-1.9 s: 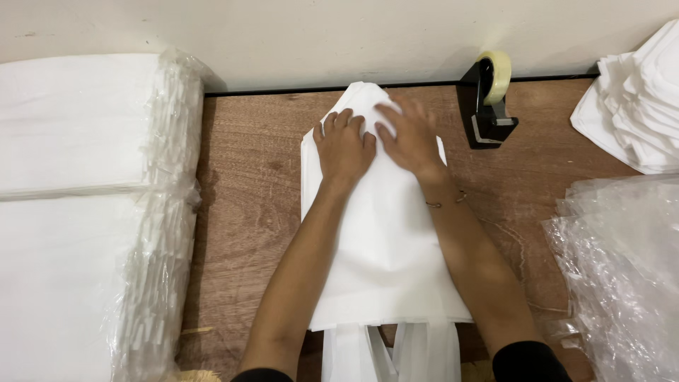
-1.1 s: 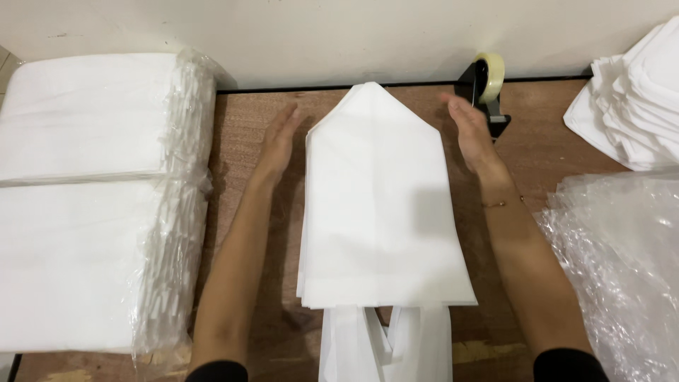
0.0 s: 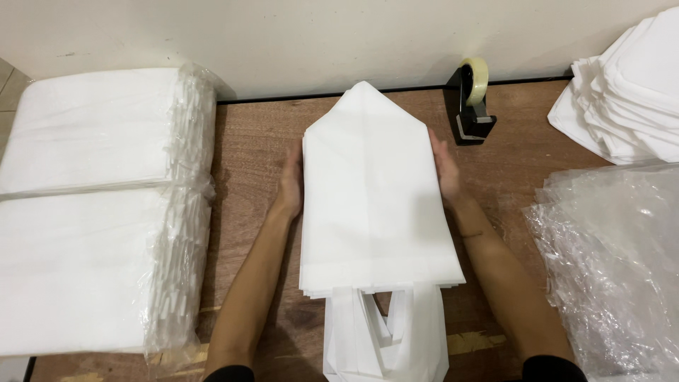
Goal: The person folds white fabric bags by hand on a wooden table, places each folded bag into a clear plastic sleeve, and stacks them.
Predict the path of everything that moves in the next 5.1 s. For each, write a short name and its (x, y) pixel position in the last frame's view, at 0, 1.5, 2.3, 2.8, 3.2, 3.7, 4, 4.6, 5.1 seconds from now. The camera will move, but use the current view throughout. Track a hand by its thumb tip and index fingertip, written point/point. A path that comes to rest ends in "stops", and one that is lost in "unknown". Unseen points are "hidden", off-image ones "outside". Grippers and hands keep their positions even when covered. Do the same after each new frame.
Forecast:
bunch of white fabric bags: (647, 64) (647, 64) (647, 64) outside outside (418, 99) (379, 186) (372, 193) (373, 187)
left hand: (287, 135)/(305, 127) (372, 172)/(362, 130) (643, 152)/(643, 111) (662, 103)/(658, 6) outside (336, 56)/(324, 28) (325, 148)/(304, 128) (314, 171)/(305, 143) (353, 179)/(343, 148)
right hand: (442, 133)/(422, 119) (401, 253)/(397, 212) outside outside unknown

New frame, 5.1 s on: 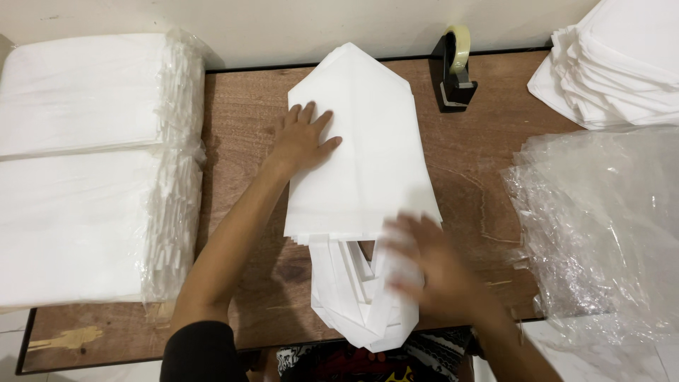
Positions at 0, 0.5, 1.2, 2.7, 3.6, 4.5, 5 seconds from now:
bunch of white fabric bags: (359, 149) (360, 153) (357, 152) (354, 143) (356, 139) (385, 142) (385, 142)
left hand: (338, 138)/(329, 109) (330, 97)/(307, 72) (324, 90)/(315, 81) (276, 80)/(298, 80) (296, 141)/(292, 120) (358, 91)/(336, 57) (611, 105)/(625, 70)
right hand: (385, 281)/(379, 242) (383, 130)/(388, 101) (372, 96)/(387, 73) (432, 70)/(397, 76) (438, 132)/(419, 120) (518, 107)/(525, 89) (646, 88)/(677, 56)

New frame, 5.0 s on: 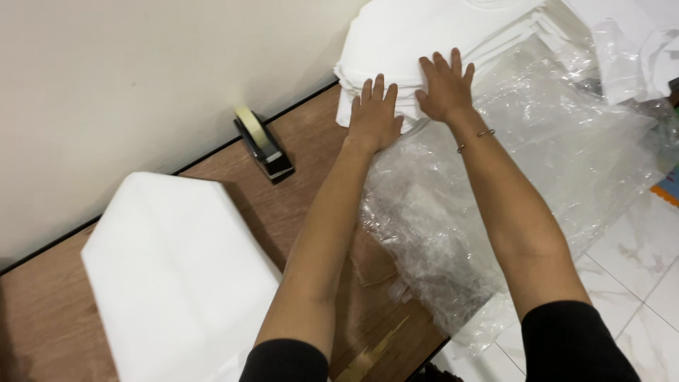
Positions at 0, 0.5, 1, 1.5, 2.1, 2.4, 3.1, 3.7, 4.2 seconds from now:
bunch of white fabric bags: (424, 32) (418, 62) (322, 103) (98, 232) (155, 313) (172, 305) (193, 282) (209, 284) (209, 284)
left hand: (400, 117)/(393, 85) (371, 82)/(372, 67) (263, 84)/(204, 30) outside (101, 300)/(74, 278) (120, 290)/(91, 271) (127, 277)/(104, 259) (202, 259)/(187, 232) (314, 189)/(298, 142)
right hand: (417, 91)/(422, 58) (432, 69)/(426, 64) (418, 33)/(405, 4) (285, 190)/(202, 185) outside/(257, 369) outside outside/(261, 350) outside/(214, 341) (363, 182)/(362, 151)

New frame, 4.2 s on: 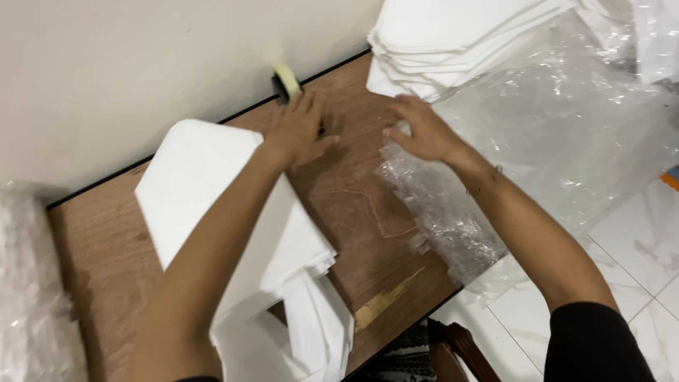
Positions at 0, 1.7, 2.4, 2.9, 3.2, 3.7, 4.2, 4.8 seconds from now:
bunch of white fabric bags: (462, 16) (318, 67) (205, 232) (231, 217) (223, 222) (251, 213) (254, 217) (251, 220)
left hand: (338, 138)/(326, 94) (212, 21)/(199, 4) (153, 214)/(129, 198) (171, 216)/(149, 211) (211, 222)/(195, 199) (191, 136)/(176, 122) (187, 153)/(172, 137) (192, 158)/(194, 149)
right hand: (383, 135)/(384, 106) outside (294, 340)/(299, 260) (324, 343)/(312, 300) (262, 287)/(256, 260) (193, 134)/(192, 119) (208, 146)/(206, 127) (211, 152)/(207, 138)

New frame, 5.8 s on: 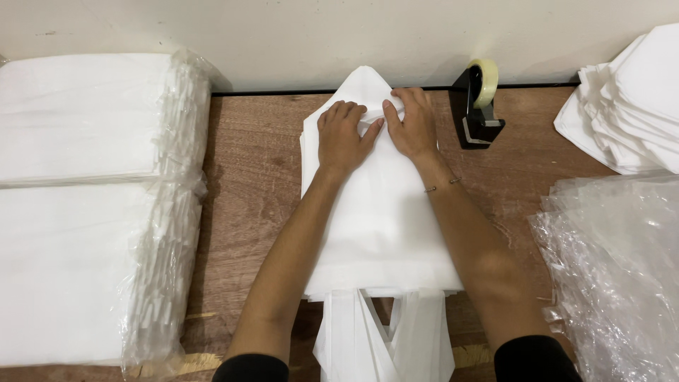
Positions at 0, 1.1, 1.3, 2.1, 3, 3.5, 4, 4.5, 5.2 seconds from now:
left hand: (379, 123)/(365, 112) (359, 121)/(357, 112) (361, 125)/(357, 119) (359, 126)/(363, 91) (365, 121)/(362, 105) (372, 116)/(368, 118) (369, 116)/(366, 116) (367, 125)/(371, 114) (368, 120)/(366, 121)
right hand: (387, 101)/(391, 95) (392, 100)/(385, 108) (392, 100)/(388, 109) (385, 105)/(386, 119) (393, 106)/(393, 98) (392, 100)/(393, 106) (392, 100)/(393, 99) (396, 97)/(393, 113) (396, 94)/(396, 104)

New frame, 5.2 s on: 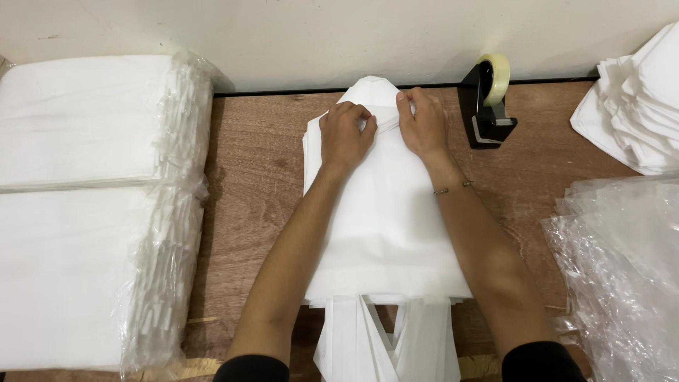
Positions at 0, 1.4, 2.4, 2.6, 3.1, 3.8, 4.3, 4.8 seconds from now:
left hand: (372, 120)/(370, 121) (368, 118)/(355, 87) (368, 117)/(366, 118) (368, 116)/(366, 113) (369, 120)/(372, 113) (370, 112)/(369, 116) (368, 120)/(368, 105) (368, 120)/(370, 117)
right hand: (401, 93)/(401, 103) (401, 95)/(398, 108) (395, 108)/(400, 103) (392, 109)/(397, 99) (395, 112)/(389, 107) (392, 110)/(389, 104) (395, 114)/(389, 111) (395, 110)/(395, 109)

